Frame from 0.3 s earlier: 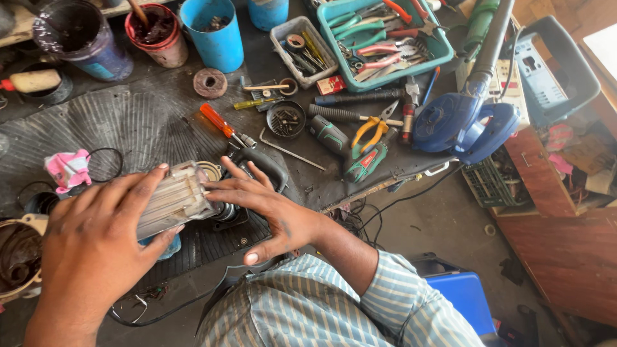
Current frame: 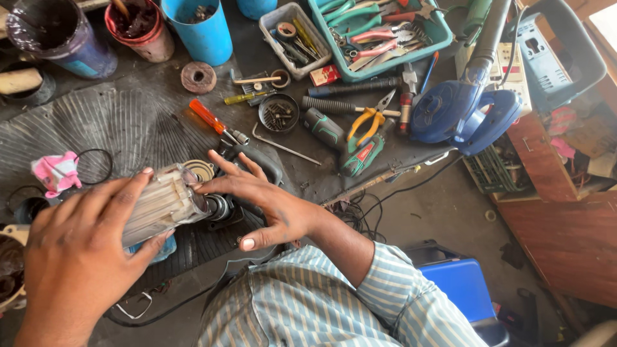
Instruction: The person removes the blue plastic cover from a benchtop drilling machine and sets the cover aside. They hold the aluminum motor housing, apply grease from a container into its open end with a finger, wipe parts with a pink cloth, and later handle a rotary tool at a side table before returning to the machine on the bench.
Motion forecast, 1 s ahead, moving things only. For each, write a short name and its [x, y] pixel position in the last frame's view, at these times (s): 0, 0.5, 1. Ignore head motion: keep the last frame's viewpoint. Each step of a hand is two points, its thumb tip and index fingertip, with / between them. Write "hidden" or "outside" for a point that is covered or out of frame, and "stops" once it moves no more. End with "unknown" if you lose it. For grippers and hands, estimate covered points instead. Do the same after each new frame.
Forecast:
right hand: [243, 256]/[205, 192] [253, 235]/[212, 159] [261, 204]/[241, 140]

